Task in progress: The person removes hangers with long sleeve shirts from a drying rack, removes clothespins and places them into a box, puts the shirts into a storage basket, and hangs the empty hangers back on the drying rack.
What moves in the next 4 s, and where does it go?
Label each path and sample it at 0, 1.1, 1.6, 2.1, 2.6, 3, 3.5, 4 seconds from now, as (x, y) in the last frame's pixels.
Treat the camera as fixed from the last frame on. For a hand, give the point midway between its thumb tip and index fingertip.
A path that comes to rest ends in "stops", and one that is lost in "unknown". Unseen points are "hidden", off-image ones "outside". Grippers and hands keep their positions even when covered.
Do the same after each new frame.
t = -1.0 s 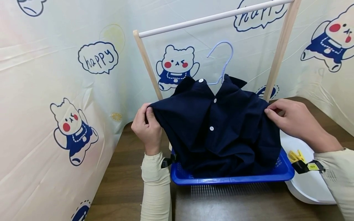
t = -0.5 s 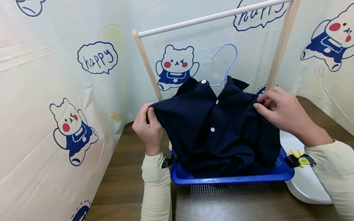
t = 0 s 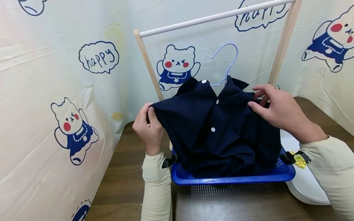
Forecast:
navy button-up shirt: (220, 130) (220, 132) (222, 135) (221, 138) stops
light blue hanger: (225, 79) (222, 84) (213, 92) (204, 100) (194, 109) (185, 108) (185, 114) (182, 111)
left hand: (148, 104) (159, 103) (175, 104) (186, 111) (189, 115) (181, 111) (184, 116) (182, 112)
right hand: (247, 98) (244, 103) (240, 106) (233, 110) (228, 113) (235, 113) (238, 112) (243, 111)

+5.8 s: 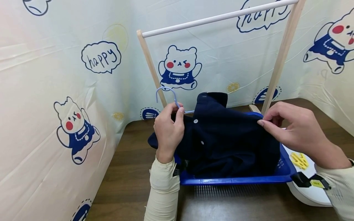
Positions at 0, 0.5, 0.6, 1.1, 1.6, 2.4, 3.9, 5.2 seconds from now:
navy button-up shirt: (221, 140) (222, 142) (222, 142) (224, 140) (223, 139) (224, 143) (225, 144) (229, 137)
light blue hanger: (178, 106) (183, 107) (183, 107) (177, 105) (172, 106) (179, 109) (179, 108) (189, 104)
left hand: (178, 107) (183, 108) (182, 108) (177, 107) (172, 105) (178, 109) (179, 109) (180, 118)
right hand: (257, 123) (244, 120) (242, 123) (255, 120) (261, 117) (251, 125) (249, 117) (270, 104)

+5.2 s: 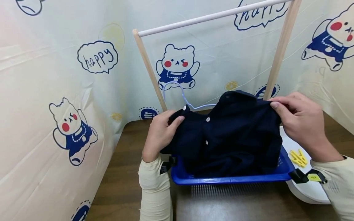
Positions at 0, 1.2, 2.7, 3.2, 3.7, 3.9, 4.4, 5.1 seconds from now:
light blue hanger: (186, 103) (180, 107) (172, 103) (167, 101) (165, 101) (168, 101) (174, 103) (167, 101)
left hand: (178, 118) (181, 114) (173, 109) (168, 107) (166, 107) (168, 107) (175, 108) (168, 107)
right hand: (268, 102) (267, 106) (258, 111) (263, 117) (258, 129) (260, 125) (245, 118) (251, 115)

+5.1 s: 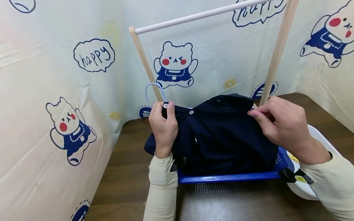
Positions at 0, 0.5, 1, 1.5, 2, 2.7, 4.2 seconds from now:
light blue hanger: (165, 100) (161, 100) (159, 100) (158, 101) (162, 109) (154, 110) (155, 111)
left hand: (166, 106) (162, 106) (160, 106) (160, 105) (173, 112) (165, 110) (164, 109)
right hand: (249, 114) (246, 114) (249, 119) (252, 124) (256, 101) (247, 102) (246, 104)

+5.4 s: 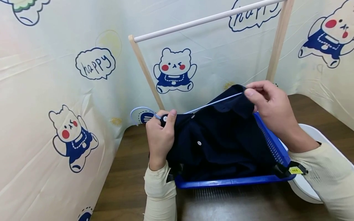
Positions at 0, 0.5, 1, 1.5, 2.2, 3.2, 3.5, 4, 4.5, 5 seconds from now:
light blue hanger: (159, 117) (166, 120) (165, 120) (163, 119) (162, 119) (164, 119) (165, 119) (164, 120) (164, 118) (169, 116)
right hand: (242, 88) (246, 93) (248, 92) (251, 93) (249, 93) (248, 96) (249, 96) (249, 96) (242, 100) (250, 95)

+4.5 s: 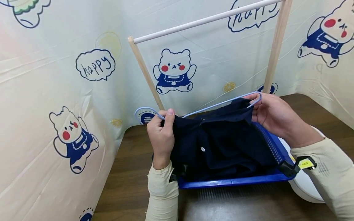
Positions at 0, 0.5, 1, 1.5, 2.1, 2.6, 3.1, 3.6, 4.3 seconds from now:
navy button-up shirt: (218, 143) (218, 144) (223, 149) (221, 159) (224, 147) (223, 136) (223, 135) (222, 135) (218, 139)
light blue hanger: (164, 118) (168, 116) (181, 119) (202, 127) (225, 104) (244, 85) (246, 85) (248, 88) (253, 92)
left hand: (169, 114) (175, 113) (190, 117) (207, 126) (198, 118) (183, 118) (181, 115) (177, 112) (169, 110)
right hand: (242, 100) (250, 95) (232, 107) (206, 135) (224, 116) (240, 100) (243, 99) (244, 99) (249, 100)

